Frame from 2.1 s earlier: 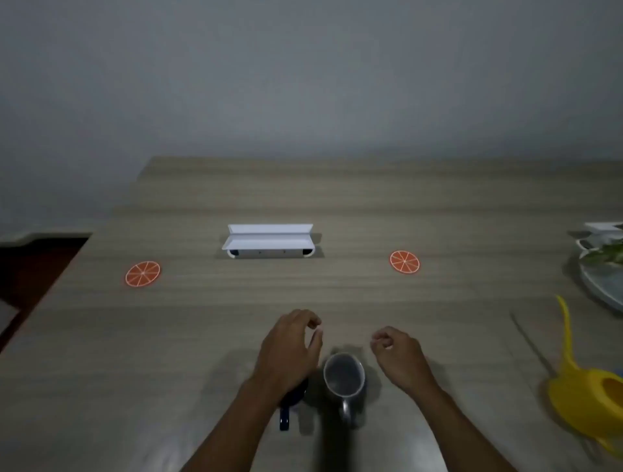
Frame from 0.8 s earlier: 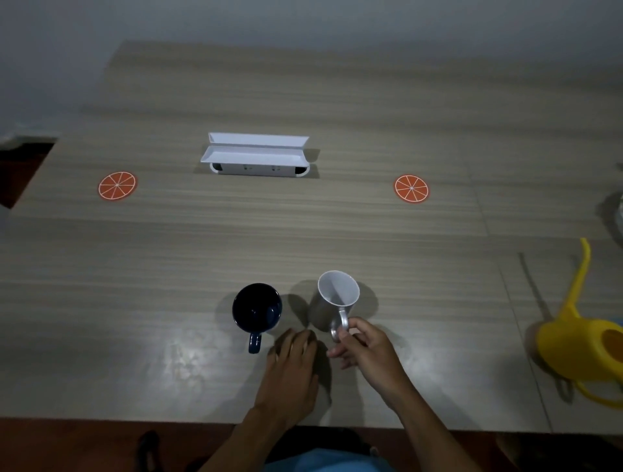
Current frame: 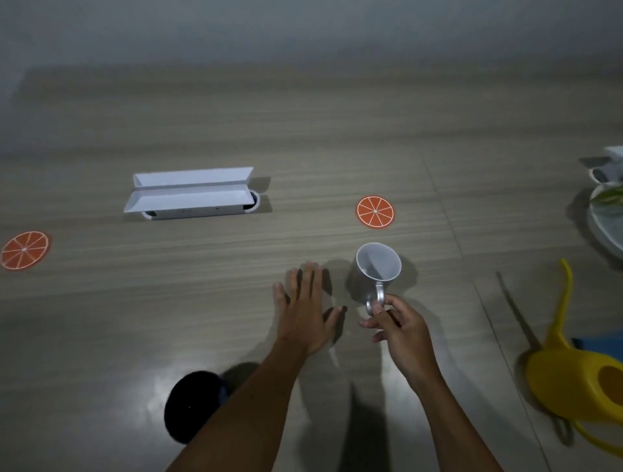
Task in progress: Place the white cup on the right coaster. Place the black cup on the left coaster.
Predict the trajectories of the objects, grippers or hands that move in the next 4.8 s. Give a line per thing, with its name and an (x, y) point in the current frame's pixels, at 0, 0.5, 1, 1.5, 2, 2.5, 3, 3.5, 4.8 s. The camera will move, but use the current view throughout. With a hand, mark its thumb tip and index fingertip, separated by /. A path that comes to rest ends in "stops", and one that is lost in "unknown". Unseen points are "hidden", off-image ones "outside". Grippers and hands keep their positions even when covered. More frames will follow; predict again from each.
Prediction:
white cup: (374, 273) (386, 224) (392, 195) (385, 197) stops
left hand: (342, 305)/(316, 266) (345, 295)/(317, 263) (346, 295)/(317, 264) (345, 295)/(317, 265) (346, 296)/(317, 265) (345, 296)/(317, 265) (346, 296)/(317, 265) (324, 357)/(311, 323) outside/(117, 443)
right hand: (374, 306)/(369, 302) (384, 252)/(379, 247) (392, 218)/(387, 212) (386, 220)/(381, 213) (385, 217)/(381, 209) (386, 218)/(382, 211) (385, 251)/(390, 233) (350, 381)/(360, 342) (225, 446)/(233, 417)

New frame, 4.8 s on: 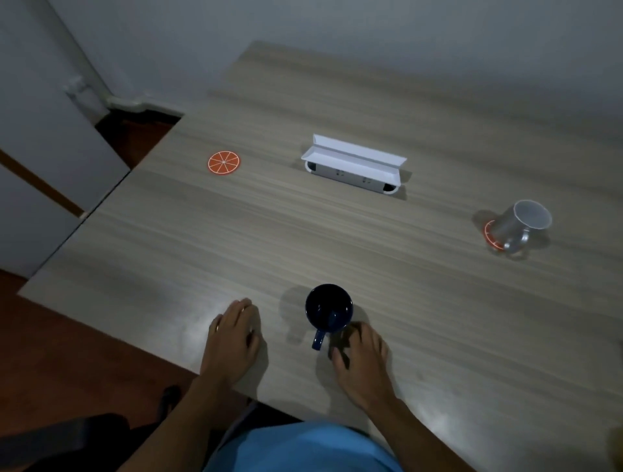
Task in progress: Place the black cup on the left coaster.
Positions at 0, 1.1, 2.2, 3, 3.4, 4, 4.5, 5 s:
black cup: (329, 308) (323, 305) (260, 208) (215, 136) stops
left hand: (251, 335)/(253, 312) (244, 297)/(243, 275) (211, 224)/(190, 207) stops
right hand: (334, 348)/(338, 335) (312, 325)/(300, 333) (265, 228)/(251, 237) (221, 150)/(211, 157) (221, 147)/(210, 153) (215, 150)/(205, 159) (218, 149)/(208, 157) (222, 150)/(212, 158)

